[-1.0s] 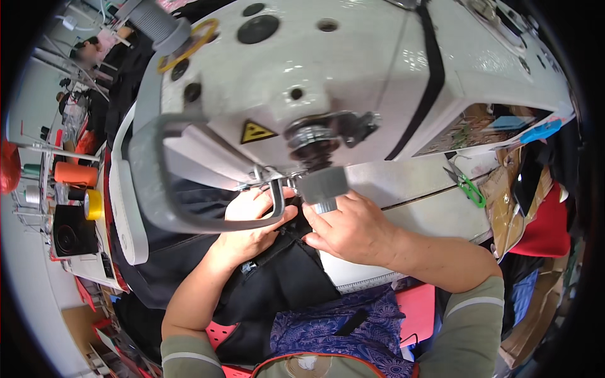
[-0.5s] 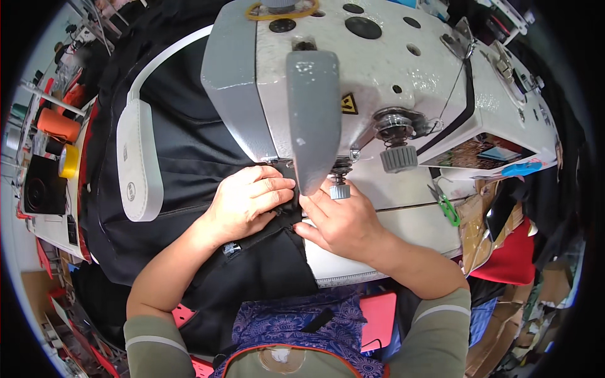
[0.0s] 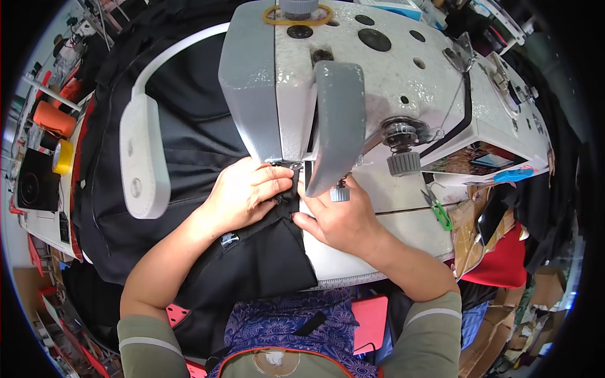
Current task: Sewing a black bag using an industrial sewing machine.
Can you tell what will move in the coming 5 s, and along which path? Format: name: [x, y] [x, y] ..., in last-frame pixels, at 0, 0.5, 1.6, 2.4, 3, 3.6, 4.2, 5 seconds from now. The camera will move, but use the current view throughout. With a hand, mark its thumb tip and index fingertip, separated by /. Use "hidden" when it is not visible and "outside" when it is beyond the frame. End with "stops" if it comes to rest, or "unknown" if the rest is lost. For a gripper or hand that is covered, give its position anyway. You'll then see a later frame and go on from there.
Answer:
black fabric bag: [203, 184] [199, 184] [186, 209] [208, 217] [212, 224] [193, 204] [191, 196] [194, 196]
left hand: [272, 202]/[287, 184] [272, 198]/[285, 178] [153, 150]/[155, 150] [196, 193]/[189, 157] [220, 175]/[206, 159] [246, 264]/[243, 242] [266, 224]/[273, 201] [262, 224]/[277, 208]
right hand: [299, 219]/[302, 187] [299, 218]/[299, 190] [264, 223]/[258, 208] [271, 310]/[272, 297] [270, 250]/[229, 227] [274, 251]/[259, 218] [289, 266]/[281, 235] [291, 266]/[283, 237]

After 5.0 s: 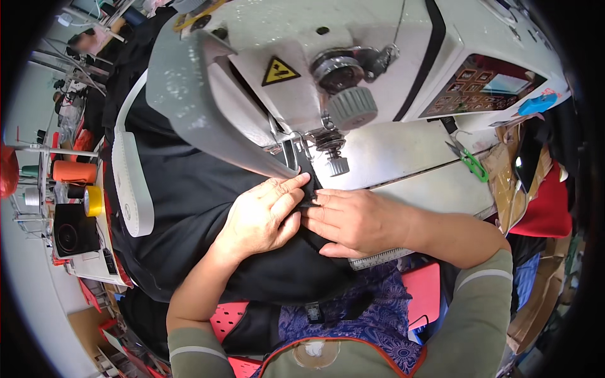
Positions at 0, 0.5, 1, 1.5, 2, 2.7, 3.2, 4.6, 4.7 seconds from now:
black fabric bag: [213, 203] [209, 194] [202, 202] [208, 207] [213, 198] [216, 188] [218, 182] [195, 193] [207, 209]
left hand: [288, 214]/[298, 194] [289, 199]/[300, 171] [280, 222]/[277, 213] [286, 206]/[287, 189] [299, 211]/[303, 185] [305, 189]/[302, 164] [303, 189]/[299, 154] [108, 149]/[90, 138] [97, 134]/[79, 118]
right hand: [325, 251]/[311, 222] [325, 234]/[310, 209] [332, 232]/[308, 215] [329, 227]/[319, 218] [336, 226]/[318, 217] [332, 211]/[316, 199] [337, 197]/[314, 187] [264, 303]/[271, 293] [271, 319]/[267, 316]

